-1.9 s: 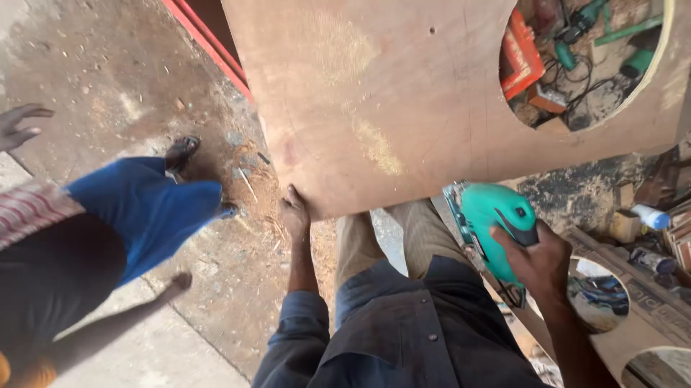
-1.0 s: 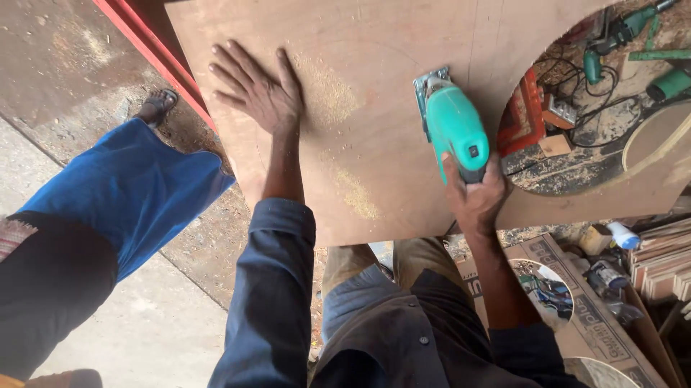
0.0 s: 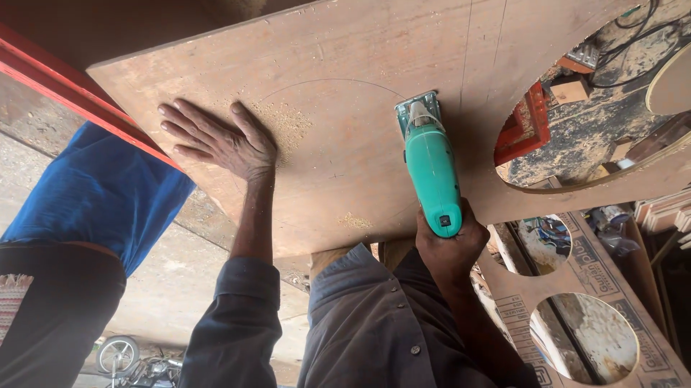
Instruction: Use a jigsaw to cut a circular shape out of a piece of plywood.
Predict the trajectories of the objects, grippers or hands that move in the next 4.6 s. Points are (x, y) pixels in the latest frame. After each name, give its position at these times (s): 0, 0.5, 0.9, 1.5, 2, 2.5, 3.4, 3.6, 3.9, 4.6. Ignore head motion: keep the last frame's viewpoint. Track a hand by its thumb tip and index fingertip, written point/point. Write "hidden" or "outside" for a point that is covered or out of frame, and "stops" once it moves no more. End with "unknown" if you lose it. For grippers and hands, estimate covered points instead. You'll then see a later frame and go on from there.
teal electric jigsaw: (431, 164) (431, 163) (430, 165) (431, 161) (428, 158) (426, 154) (420, 153) (420, 152) (420, 151) (411, 149)
left hand: (234, 104)/(174, 102) (237, 107)/(180, 106) (241, 113)/(183, 113) (243, 123)/(187, 123) (247, 120)/(190, 122) (250, 113)/(195, 113) (259, 113)/(209, 110) (260, 111)/(208, 107) (261, 112)/(211, 108) (264, 111)/(215, 104)
right hand: (421, 205)/(436, 205) (421, 203)/(438, 205) (429, 207)/(443, 207) (441, 198)/(455, 197) (437, 194)/(454, 199) (437, 189)/(451, 186) (430, 188)/(444, 172) (430, 187)/(444, 176) (429, 187)/(445, 177) (427, 186)/(436, 175)

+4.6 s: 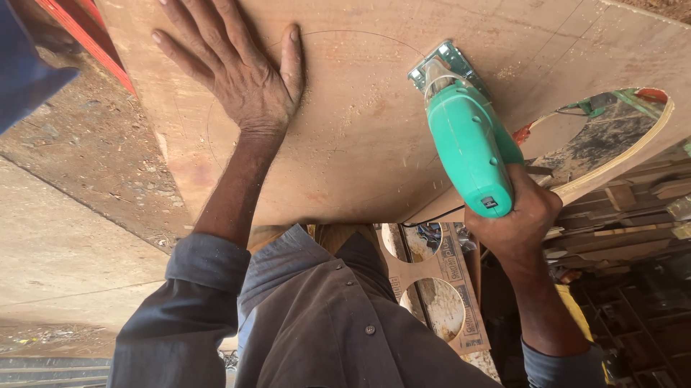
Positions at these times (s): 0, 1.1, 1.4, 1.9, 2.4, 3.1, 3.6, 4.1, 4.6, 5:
teal electric jigsaw: (466, 135) (465, 130) (463, 128) (461, 125) (460, 122) (457, 118) (459, 113) (457, 109) (466, 97) (475, 98)
left hand: (294, 33)/outside (304, 34)/outside (305, 36)/outside (307, 36)/(243, 1) (312, 34)/outside (310, 33)/outside (303, 41)/outside (311, 37)/outside (324, 31)/outside (261, 40)/outside
right hand: (474, 178)/(489, 168) (473, 177)/(492, 181) (472, 175)/(493, 179) (471, 178)/(489, 169) (471, 174)/(489, 160) (471, 173)/(490, 166) (473, 167)/(491, 161) (470, 163)/(492, 156) (490, 157)/(516, 150) (495, 145)/(522, 140)

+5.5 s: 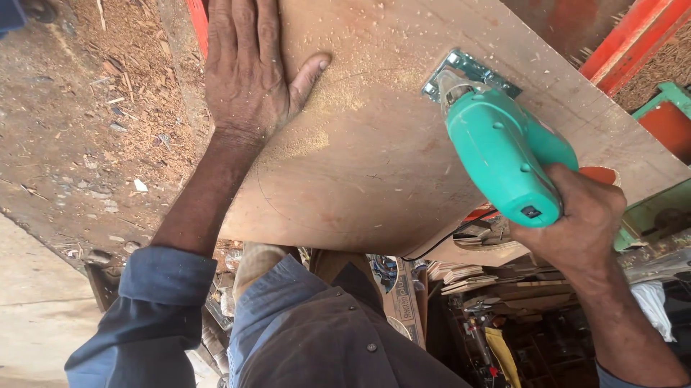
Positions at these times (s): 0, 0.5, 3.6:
teal electric jigsaw: (502, 144) (499, 138) (472, 98)
left hand: (312, 73)/outside (317, 58)/outside unknown
right hand: (509, 193)/(538, 182) (505, 179)/(534, 172) (506, 155)/(525, 144)

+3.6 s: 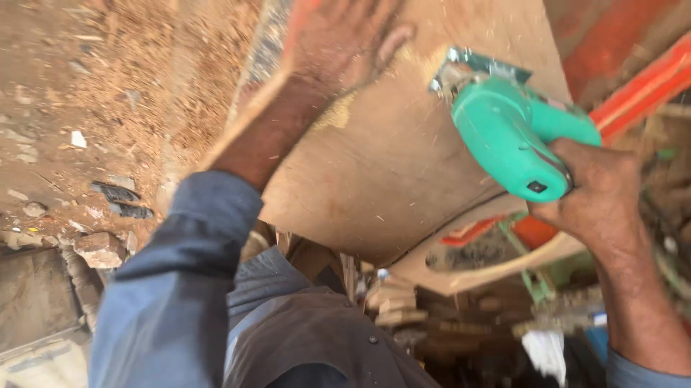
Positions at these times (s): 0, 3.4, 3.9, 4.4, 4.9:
teal electric jigsaw: (512, 127) hidden hidden hidden (497, 192)

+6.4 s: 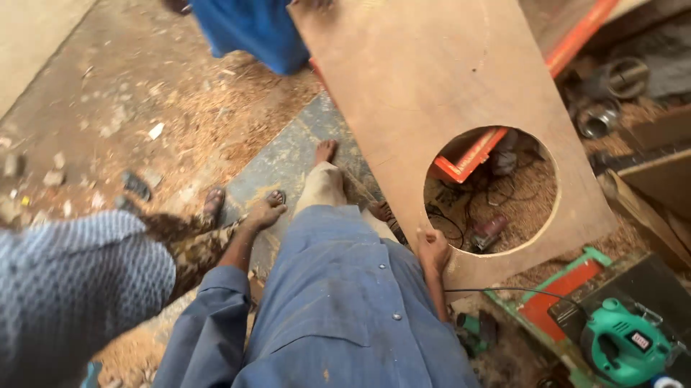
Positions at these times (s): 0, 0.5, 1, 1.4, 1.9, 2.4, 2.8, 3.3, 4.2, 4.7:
plywood sheet with round hole and marked circle: (459, 102) (523, 72) (538, 58) (542, 36) outside outside outside outside outside outside
left hand: (287, 207)/(283, 207) (349, 39)/(343, 39) outside outside/(360, 8) (308, 74)/(298, 99) (325, 163)/(329, 175) (320, 111)/(310, 121) outside (314, 79)/(310, 107) (380, 115)/(379, 129)
right hand: (425, 231)/(430, 234) (462, 192)/(474, 202) (472, 170)/(480, 181) (482, 169)/(470, 197) (501, 134)/(509, 161) (500, 60)/(529, 68) (488, 99)/(505, 104) (394, 168)/(399, 184) (469, 156)/(480, 170) (563, 118)/(580, 118)

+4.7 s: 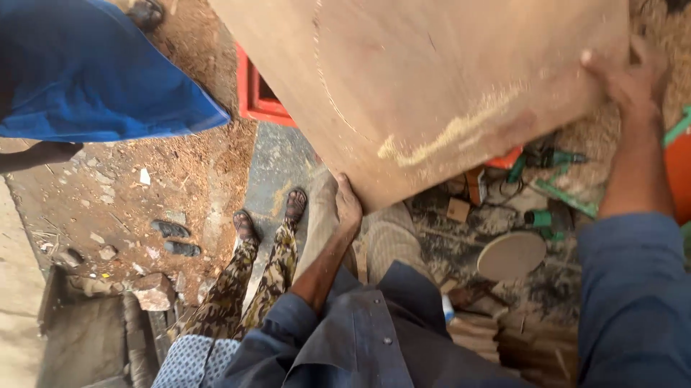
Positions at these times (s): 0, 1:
plywood sheet with round hole and marked circle: (432, 22) outside
left hand: (340, 175)/(349, 173) outside
right hand: (586, 58)/(614, 40) (459, 143)/(453, 148)

